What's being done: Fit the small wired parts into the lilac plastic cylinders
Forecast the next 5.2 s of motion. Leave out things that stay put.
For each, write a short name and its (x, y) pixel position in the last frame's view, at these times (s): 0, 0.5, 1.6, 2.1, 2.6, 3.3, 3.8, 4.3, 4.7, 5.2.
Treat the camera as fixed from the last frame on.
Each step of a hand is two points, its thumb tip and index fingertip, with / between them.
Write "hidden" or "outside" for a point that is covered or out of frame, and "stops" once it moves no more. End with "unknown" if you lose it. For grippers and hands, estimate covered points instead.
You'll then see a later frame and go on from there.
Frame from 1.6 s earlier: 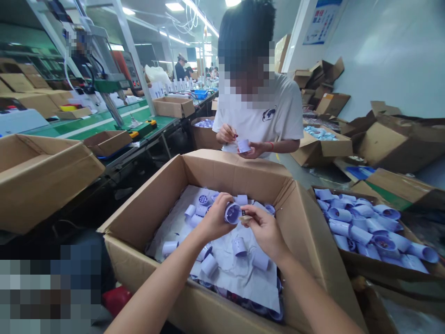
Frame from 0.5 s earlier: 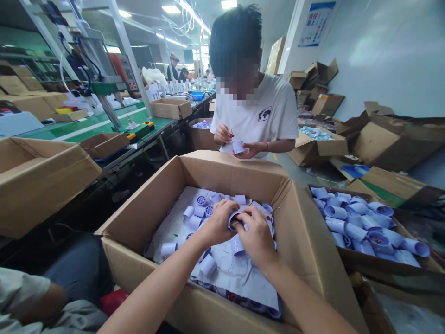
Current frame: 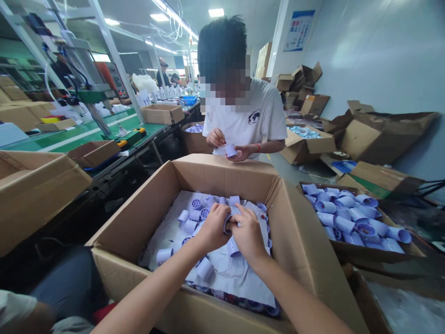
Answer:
lilac plastic cylinder: hidden hidden hidden hidden hidden (191, 180) (204, 204) (211, 217) (212, 214) (211, 213)
small wired part: hidden hidden hidden (212, 234) (212, 233) (212, 233) (232, 197) (225, 206) (230, 202) (232, 202)
left hand: (226, 228)/(233, 218) (223, 226)/(229, 213) (212, 274)/(209, 261) unknown
right hand: (235, 223)/(227, 227) (228, 221)/(221, 220) (294, 188)/(293, 189) (216, 248)/(214, 246) (215, 236)/(211, 238) (217, 233)/(214, 233) (231, 198)/(230, 193) (220, 211)/(222, 210) (226, 205)/(231, 204) (231, 202)/(234, 200)

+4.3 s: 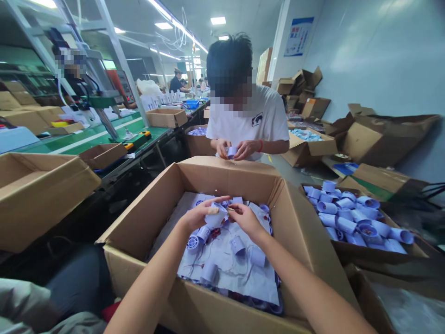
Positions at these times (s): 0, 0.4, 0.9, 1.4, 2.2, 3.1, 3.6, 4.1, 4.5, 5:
lilac plastic cylinder: (216, 215) (216, 213) (215, 212) (214, 210) (217, 209) (211, 206) (213, 205) (217, 206) (220, 206) (227, 208)
small wired part: (229, 206) (234, 202) (236, 202) (240, 202) (239, 205) (239, 207) (231, 213) (229, 214) (231, 210) (231, 211)
left hand: (220, 211)/(230, 200) (220, 208)/(230, 198) (220, 204)/(228, 196) (219, 203)/(226, 194) (216, 222)/(224, 200) (213, 193)/(213, 197) (213, 195)/(218, 199) (216, 193)/(220, 202) (218, 193)/(222, 199) (228, 198)/(230, 198)
right hand: (225, 210)/(226, 209) (230, 204)/(235, 204) (235, 201)/(238, 200) (236, 200)/(236, 203) (236, 205)/(237, 204) (238, 209)/(238, 206) (229, 217)/(229, 213) (228, 216)/(228, 214) (230, 212)/(229, 211) (233, 211)/(230, 212)

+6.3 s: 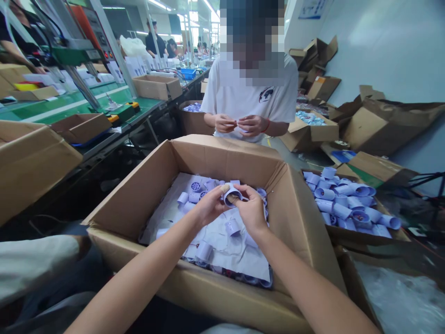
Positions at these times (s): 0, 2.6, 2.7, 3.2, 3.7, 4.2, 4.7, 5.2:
lilac plastic cylinder: hidden (212, 171) (213, 166) (226, 198) (220, 188) stops
small wired part: hidden hidden (249, 186) (238, 184) (253, 182) (252, 199) (241, 203) (237, 202)
left hand: (232, 186)/(235, 189) (216, 172)/(211, 176) (216, 163)/(209, 166) (227, 201)/(236, 182) (222, 202)/(224, 172) (216, 200)/(224, 180) (217, 194)/(223, 178) (218, 196)/(226, 181)
right hand: (229, 194)/(232, 187) (253, 194)/(253, 195) (248, 186)/(247, 186) (238, 187)/(235, 185) (256, 184)/(255, 179) (255, 200)/(248, 195) (242, 203)/(239, 201) (238, 204)/(236, 200)

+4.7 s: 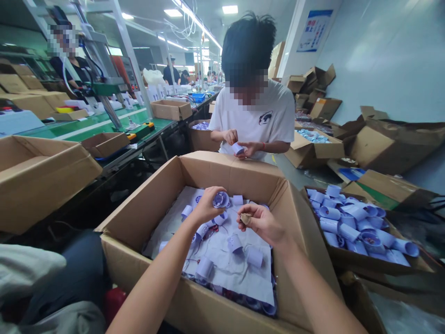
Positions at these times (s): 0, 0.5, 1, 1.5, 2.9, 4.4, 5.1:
lilac plastic cylinder: (221, 199) (222, 201) (224, 204) (223, 204) (231, 211) stops
small wired part: (241, 217) (237, 216) (239, 210) (245, 207) (235, 209) stops
left hand: (220, 209)/(226, 193) (221, 210)/(228, 195) (222, 214)/(232, 200) (221, 214)/(231, 199) (228, 222)/(238, 206) (229, 224)/(241, 208) (230, 226)/(240, 206)
right hand: (242, 218)/(239, 216) (238, 218)/(236, 214) (238, 211)/(238, 208) (244, 210)/(244, 208) (237, 211)/(231, 208) (238, 211)/(233, 210) (237, 210)/(233, 213)

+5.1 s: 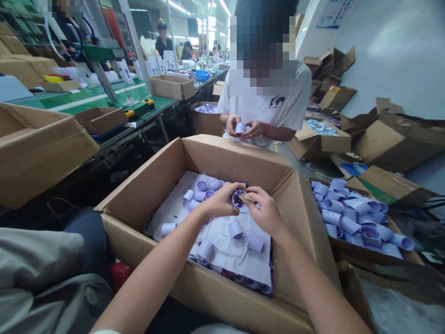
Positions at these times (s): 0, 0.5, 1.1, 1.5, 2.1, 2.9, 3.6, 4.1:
lilac plastic cylinder: (238, 198) (238, 198) (242, 205) (243, 204) (241, 208) (238, 200) stops
small wired part: (239, 199) (240, 198) (242, 205) (243, 204) (241, 208) (238, 201) stops
left hand: (235, 212)/(246, 193) (235, 211)/(246, 195) (234, 217)/(251, 204) (237, 214)/(254, 202) (232, 215)/(247, 207) (237, 213)/(244, 199) stops
right hand: (243, 197)/(239, 200) (243, 197)/(239, 197) (240, 205)/(239, 189) (241, 202)/(237, 188) (248, 209)/(237, 189) (243, 201)/(236, 197) (242, 202)/(233, 202) (245, 201)/(233, 201)

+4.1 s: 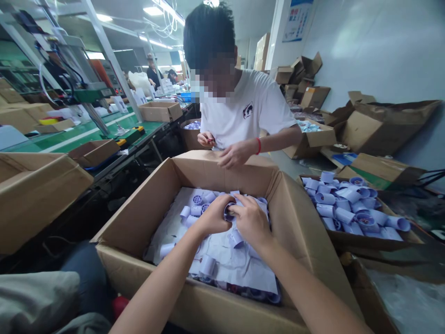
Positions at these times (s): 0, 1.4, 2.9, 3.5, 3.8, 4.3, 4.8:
lilac plastic cylinder: (229, 211) (233, 214) (230, 207) (229, 204) (227, 202) (231, 206) (228, 208)
small wired part: (229, 212) (233, 215) (231, 207) (229, 205) (227, 203) hidden hidden
left hand: (225, 222)/(237, 207) (224, 226)/(238, 212) (228, 220)/(236, 203) (229, 215)/(232, 196) (227, 214)/(229, 196) (237, 211)/(236, 207) (233, 205)/(239, 198)
right hand: (235, 210)/(225, 211) (230, 214)/(224, 197) (227, 205)/(228, 191) (239, 196)/(237, 193) (251, 193)/(250, 197) (241, 195)/(232, 196) (236, 198)/(229, 198)

